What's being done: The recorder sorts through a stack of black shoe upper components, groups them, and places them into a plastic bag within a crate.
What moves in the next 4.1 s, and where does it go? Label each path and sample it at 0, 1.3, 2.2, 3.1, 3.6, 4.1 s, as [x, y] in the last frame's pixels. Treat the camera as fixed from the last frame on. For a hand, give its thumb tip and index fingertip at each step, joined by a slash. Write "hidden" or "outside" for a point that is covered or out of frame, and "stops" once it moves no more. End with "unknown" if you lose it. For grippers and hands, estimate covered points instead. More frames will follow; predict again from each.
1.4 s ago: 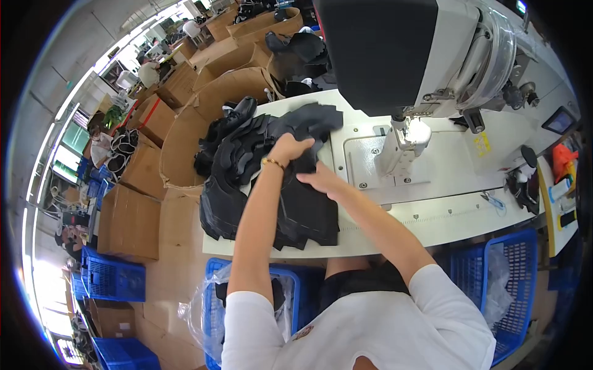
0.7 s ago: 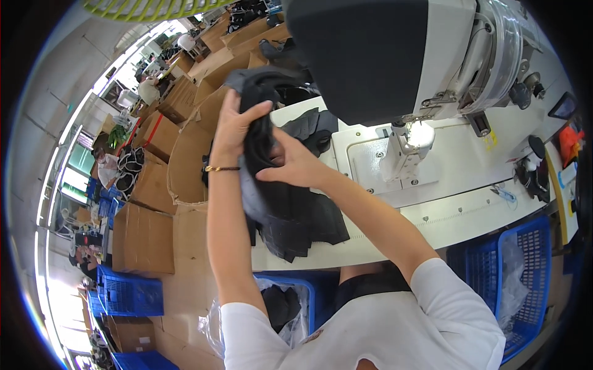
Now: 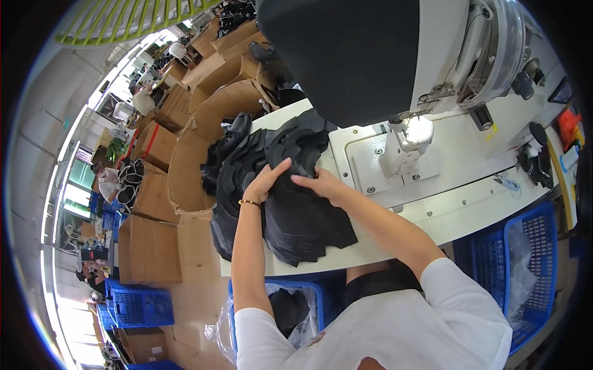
thick stack of black shoe uppers: [295, 180] [278, 222] [296, 245] stops
left hand: [287, 160]/[291, 167] [251, 224]/[265, 204] [299, 254]/[309, 246] [303, 257]/[314, 241] stops
right hand: [295, 180]/[307, 174] [342, 158]/[349, 140] [301, 268]/[286, 223] [308, 244]/[304, 225] [304, 243]/[306, 235] [312, 239]/[314, 227]

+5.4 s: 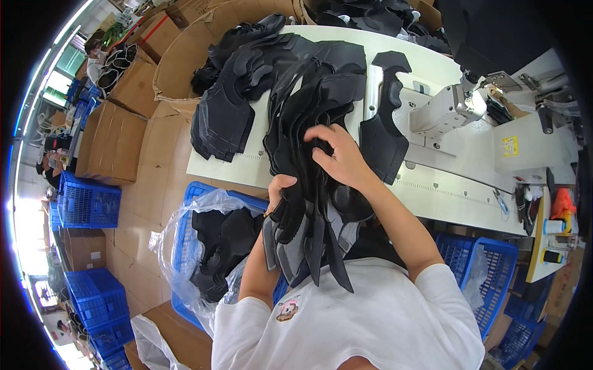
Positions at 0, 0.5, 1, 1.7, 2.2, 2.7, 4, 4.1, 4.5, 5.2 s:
thick stack of black shoe uppers: [301, 166] [303, 168] [307, 170] [308, 178] [310, 176] [312, 174] [193, 288] [179, 290] [219, 258] [216, 251]
left hand: [291, 180]/[307, 148] [293, 179]/[311, 152] [301, 179]/[313, 151] [287, 174]/[309, 148] [298, 178]/[314, 159] [310, 181]/[314, 161] [157, 295]/[159, 273] [150, 305]/[152, 288] [210, 263]/[219, 260] [321, 123]/[305, 106]
right hand: [316, 150]/[314, 144] [308, 165]/[315, 149] [315, 165]/[312, 153] [300, 171]/[312, 155] [308, 160]/[312, 149] [309, 164]/[308, 151] [223, 197]/[207, 227] [223, 198]/[207, 233] [244, 226]/[250, 217] [349, 114]/[350, 109]

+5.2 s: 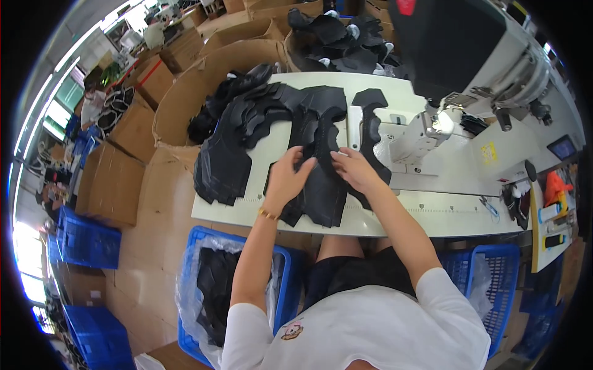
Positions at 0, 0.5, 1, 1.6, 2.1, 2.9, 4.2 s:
single black shoe upper: [368, 143] [368, 143] [369, 145] [352, 171] [347, 173] [212, 284] hidden
thin stack of black shoe uppers: [322, 166] [338, 159] [346, 174] [342, 185] [345, 187] [212, 291] hidden
medium stack of black shoe uppers: [298, 143] [298, 143] [298, 143] [298, 143] [298, 143] [298, 143] [311, 162]
left hand: [311, 166]/[296, 151] [331, 133]/[340, 149] [353, 149]/[359, 160] [337, 152]/[356, 165] [360, 172]/[363, 158] [200, 311]/[201, 305] [316, 167]/[302, 157]
right hand: [335, 154]/[337, 149] [347, 146]/[340, 147] [365, 149]/[376, 141] [358, 172]/[356, 168] [361, 213]/[366, 193] [233, 250]/[228, 234] [327, 178]/[318, 177]

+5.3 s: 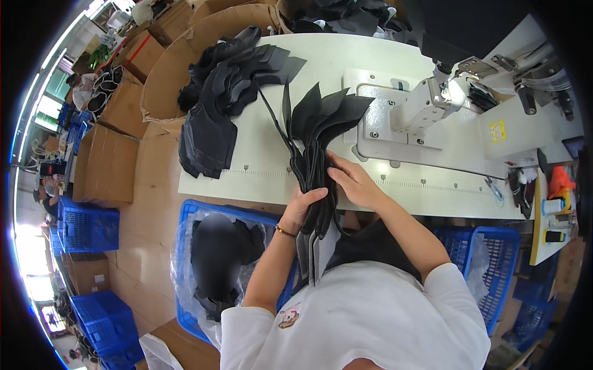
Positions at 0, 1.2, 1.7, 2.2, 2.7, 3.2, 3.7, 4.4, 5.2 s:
medium stack of black shoe uppers: [315, 176] [318, 182] [322, 187] [323, 188] [314, 194] [186, 303] [218, 267] [208, 273] [208, 273]
fanned bundle of black shoe uppers: [215, 102] [215, 102] [215, 102] [215, 102] [215, 102] [215, 102] [215, 102] [216, 106] [281, 127]
left hand: [326, 191]/[327, 173] [323, 196]/[325, 172] [288, 173]/[321, 162] [298, 175]/[325, 165] [309, 186]/[316, 167] [192, 292]/[181, 281] [217, 284]/[237, 274] [221, 77]/[209, 82] [305, 121]/[257, 96]
right hand: [329, 171]/[326, 148] [325, 183]/[330, 178] [326, 184]/[333, 170] [331, 183]/[325, 160] [320, 203]/[322, 155] [266, 247]/[244, 261] [272, 243]/[263, 226] [264, 133]/[263, 135] [315, 122]/[309, 134]

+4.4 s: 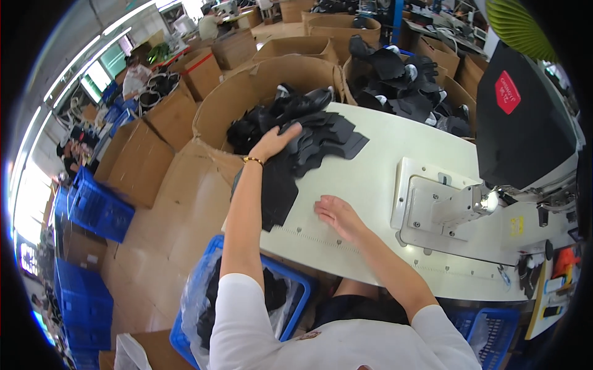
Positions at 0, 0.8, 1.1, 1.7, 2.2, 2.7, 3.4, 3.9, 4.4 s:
fanned bundle of black shoe uppers: [283, 157] [343, 199] [347, 200] [362, 209] [364, 213] [391, 163] [350, 217] [374, 240] [382, 258]
loose pile of black shoe uppers: hidden [342, 207] [345, 211] [342, 229] stops
left hand: [296, 132]/[279, 130] [365, 199]/[327, 163] [361, 196]/[332, 162] [370, 168]/[367, 179] [360, 190]/[354, 192] [348, 200]/[355, 189] [334, 175]/[351, 178] [384, 233]/[387, 231] [381, 265]/[389, 248]
right hand: [325, 199]/[320, 198] [373, 202]/[363, 210] [367, 188]/[356, 192] [379, 181]/[363, 184] [382, 193]/[378, 188] [410, 96]/[395, 101] [349, 230]/[357, 187] [384, 271]/[394, 237] [389, 261]/[397, 241]

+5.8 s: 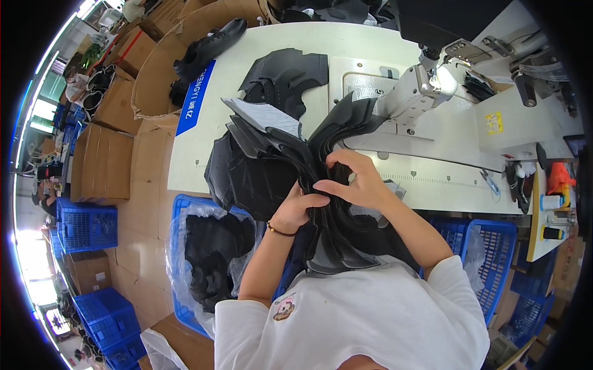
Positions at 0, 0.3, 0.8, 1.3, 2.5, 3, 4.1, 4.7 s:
fanned bundle of black shoe uppers: [320, 180] [320, 183] [323, 186] [324, 185] [183, 262] [202, 267] [202, 257] [204, 260]
black shoe upper piece: hidden hidden hidden hidden [297, 115] [169, 258] [207, 260] [209, 263]
black shoe upper piece: hidden hidden hidden hidden hidden [195, 170] [268, 139] [279, 132]
left hand: [321, 203]/[329, 170] [320, 207]/[328, 172] [328, 206]/[329, 176] [308, 173]/[331, 166] [148, 255]/[151, 235] [161, 267]/[175, 233] [182, 252]/[181, 230] [186, 254]/[185, 235]
right hand: [329, 176]/[332, 166] [330, 174]/[331, 164] [325, 188]/[327, 172] [334, 183]/[324, 173] [283, 94]/[288, 77] [155, 262]/[143, 232] [254, 122]/[278, 90] [260, 102]/[265, 88]

